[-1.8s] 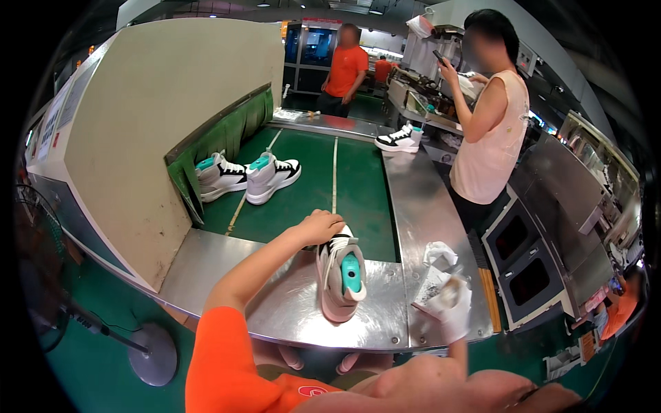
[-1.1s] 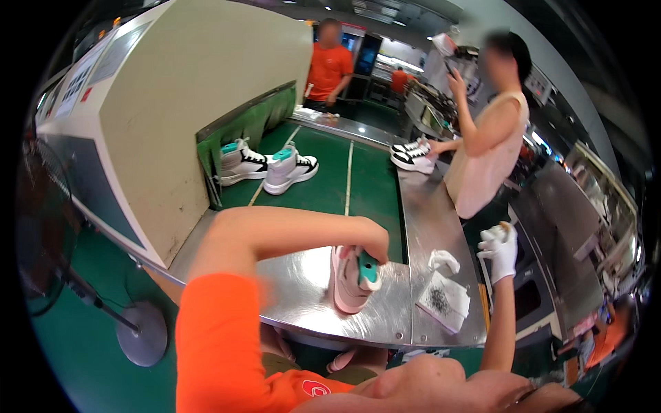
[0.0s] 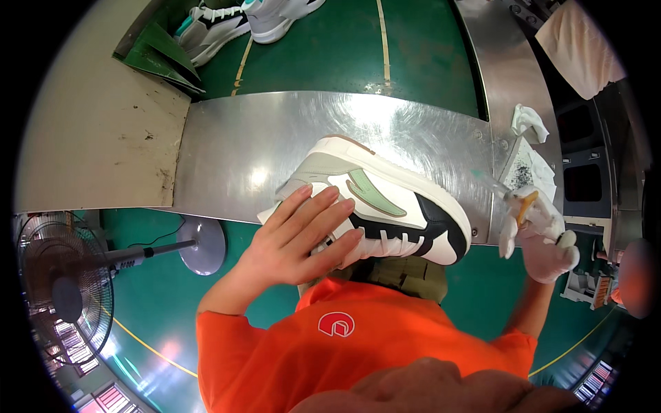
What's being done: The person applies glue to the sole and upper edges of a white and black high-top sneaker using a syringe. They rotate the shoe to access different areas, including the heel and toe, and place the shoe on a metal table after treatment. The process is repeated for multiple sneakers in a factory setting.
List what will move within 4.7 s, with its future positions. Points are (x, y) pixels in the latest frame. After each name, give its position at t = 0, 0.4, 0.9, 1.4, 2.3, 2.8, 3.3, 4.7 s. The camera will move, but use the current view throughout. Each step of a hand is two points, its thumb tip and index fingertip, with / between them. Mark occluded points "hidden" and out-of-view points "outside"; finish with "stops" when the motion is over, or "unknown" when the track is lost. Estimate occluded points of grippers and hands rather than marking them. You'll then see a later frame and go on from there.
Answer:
white and black high-top sneaker: (372, 204) (348, 197) (352, 196) (362, 198) (380, 208) (407, 202) (421, 195) (439, 200)
glue syringe with green tip: (516, 201) (438, 191) (430, 186) (449, 191) (494, 212) (514, 226) (508, 231) (481, 235)
left hand: (343, 241)/(353, 229) (348, 249)/(358, 235) (340, 247)/(357, 238) (342, 245)/(355, 239) (334, 234)/(348, 233) (348, 231)/(357, 212) (346, 218)/(376, 160) (425, 251)/(392, 173)
right hand: (561, 251)/(517, 192) (528, 254)/(443, 186) (491, 214)/(430, 177) (550, 230)/(457, 191) (563, 231)/(487, 219) (571, 272)/(508, 227) (545, 270)/(508, 234) (469, 292)/(474, 228)

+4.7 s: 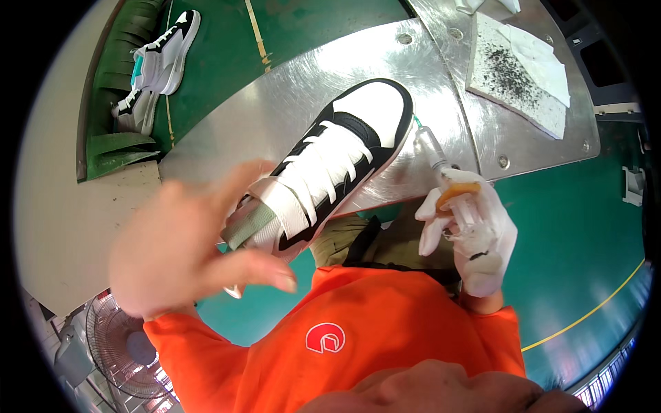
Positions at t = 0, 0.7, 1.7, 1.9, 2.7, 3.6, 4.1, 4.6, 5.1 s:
white and black high-top sneaker: (322, 170) (309, 184) (283, 161) (279, 162) (280, 160) (280, 164) (283, 170) (264, 162) (250, 174)
glue syringe with green tip: (448, 181) (409, 229) (288, 129) (311, 129) (275, 135) (350, 143) (393, 147) (414, 145) (412, 157)
left hand: (287, 255)/(256, 169) (390, 89)/(356, 59) (173, 100)/(203, 89) (175, 98)/(204, 89) (170, 104)/(202, 88) (172, 102)/(202, 93) (177, 100)/(199, 95) (191, 104)/(210, 111) (174, 154)/(188, 158)
right hand: (447, 270)/(437, 171) (403, 331)/(398, 231) (353, 198)/(297, 117) (383, 200)/(311, 128) (384, 218)/(283, 134) (452, 132)/(357, 117) (455, 139)/(393, 128) (440, 156)/(406, 144) (459, 197)/(392, 165)

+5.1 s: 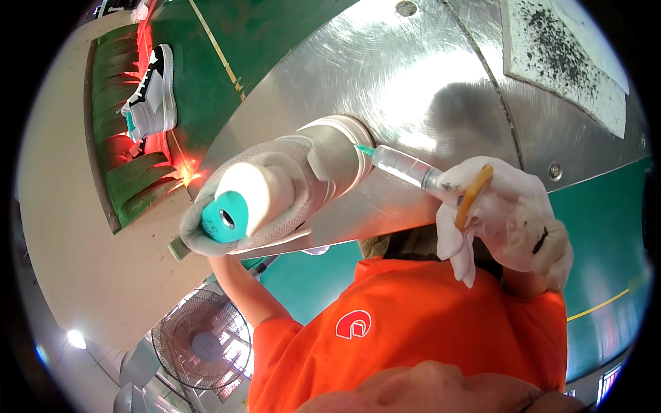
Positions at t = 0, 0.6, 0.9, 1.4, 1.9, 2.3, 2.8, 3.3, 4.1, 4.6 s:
white and black high-top sneaker: (279, 186) (307, 207) (328, 208) (327, 219) outside (164, 339) (164, 273) (194, 267) (167, 321) (162, 312)
glue syringe with green tip: (446, 186) (440, 208) (442, 224) (418, 268) (548, 183) (311, 132) (247, 131) (233, 140) (558, 94) (519, 113)
left hand: (195, 190)/(211, 185) (336, 299)/(333, 269) (376, 308)/(372, 257) (378, 308)/(388, 255) (220, 238)/(206, 201) (172, 119)/(199, 87) (186, 102)/(223, 73) (194, 95)/(227, 69) (182, 108)/(222, 77) (179, 107)/(220, 77)
right hand: (501, 257)/(424, 187) (495, 231)/(426, 184) (489, 238)/(423, 200) (436, 315)/(403, 251) (529, 281)/(540, 113) (385, 255)/(295, 110) (319, 226)/(231, 137) (311, 237)/(230, 120) (512, 124)/(556, 58) (509, 192)/(511, 68)

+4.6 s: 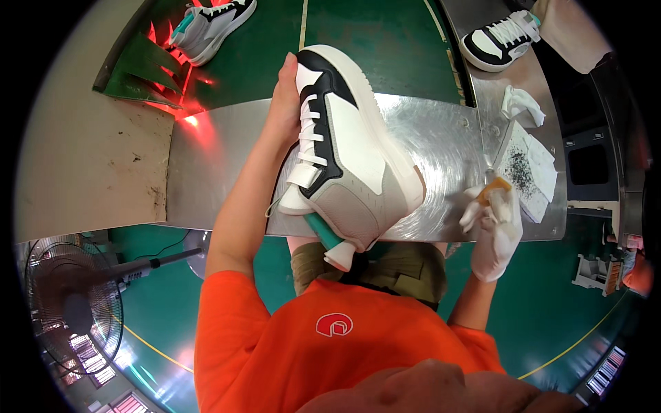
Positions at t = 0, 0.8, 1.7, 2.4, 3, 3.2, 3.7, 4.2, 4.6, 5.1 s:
white and black high-top sneaker: (349, 155) (341, 153) (343, 152) (338, 147) (297, 2) outside stops
white and black high-top sneaker: (501, 41) (501, 41) (501, 41) (501, 41) (501, 41) (501, 41) (487, 41) (343, 144) (399, 172) (368, 169)
glue syringe with green tip: (495, 190) (409, 166) (409, 100) (506, 174) (500, 186) (499, 177) (497, 181) (501, 180) (507, 173) (511, 180)
left hand: (290, 51)/(324, 63) (299, 52)/(328, 63) (299, 52)/(330, 62) (286, 54)/(310, 61) (258, 25)/(262, 43) (314, 19)/(294, 21) (491, 50)/(468, 23) (361, 158)/(297, 116) (375, 131)/(414, 70) (302, 179)/(326, 140)
right hand: (487, 218)/(494, 173) (443, 256)/(412, 154) (375, 174)/(407, 88) (453, 205)/(499, 163) (460, 200)/(496, 175) (456, 191)/(501, 168) (457, 189)/(502, 167) (469, 184)/(497, 166) (479, 191)/(502, 160) (485, 206)/(501, 171)

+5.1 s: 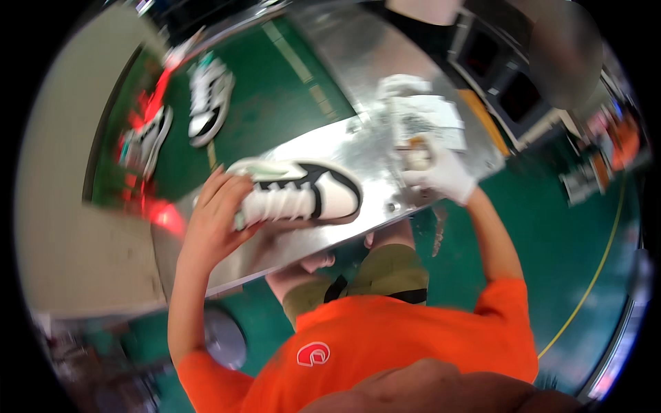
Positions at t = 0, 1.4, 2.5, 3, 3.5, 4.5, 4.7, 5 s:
white and black high-top sneaker: (289, 193) (280, 238) (292, 239) (299, 224) (305, 210) (311, 221) (311, 221) (301, 232)
glue syringe with green tip: (417, 148) (293, 193) (355, 179) (403, 186) (411, 203) (395, 209) (386, 220) (377, 241)
left hand: (253, 221)/(252, 184) (280, 269)/(277, 265) (274, 266)/(272, 261) (277, 252)/(258, 230) (262, 231)/(257, 184) (313, 248)/(279, 210) (343, 149)/(331, 147) (363, 172)/(339, 160)
right hand: (407, 179)/(408, 146) (339, 161)/(305, 191) (422, 156)/(363, 179) (466, 183)/(404, 184) (458, 203)/(414, 203) (402, 245)/(384, 207) (388, 263)/(379, 214) (383, 304)/(369, 236)

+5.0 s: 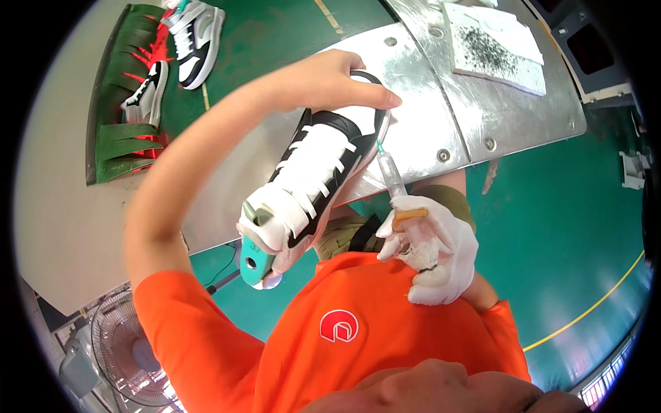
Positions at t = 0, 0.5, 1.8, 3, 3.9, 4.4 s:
white and black high-top sneaker: (312, 181) (276, 148) (289, 145) (300, 162) (255, 174) (275, 189)
glue syringe with green tip: (405, 209) (301, 105) (285, 110) (396, 123) (416, 134) (409, 140)
left hand: (392, 103)/(363, 84) (174, 87)/(195, 66) (195, 104)/(215, 90) (196, 99)/(216, 95) (198, 172)/(199, 152) (265, 258)/(296, 257)
right hand: (399, 294)/(394, 200) (358, 167)/(311, 93) (319, 129)/(285, 94) (479, 146)/(387, 130) (492, 210)/(400, 136) (467, 213)/(394, 139)

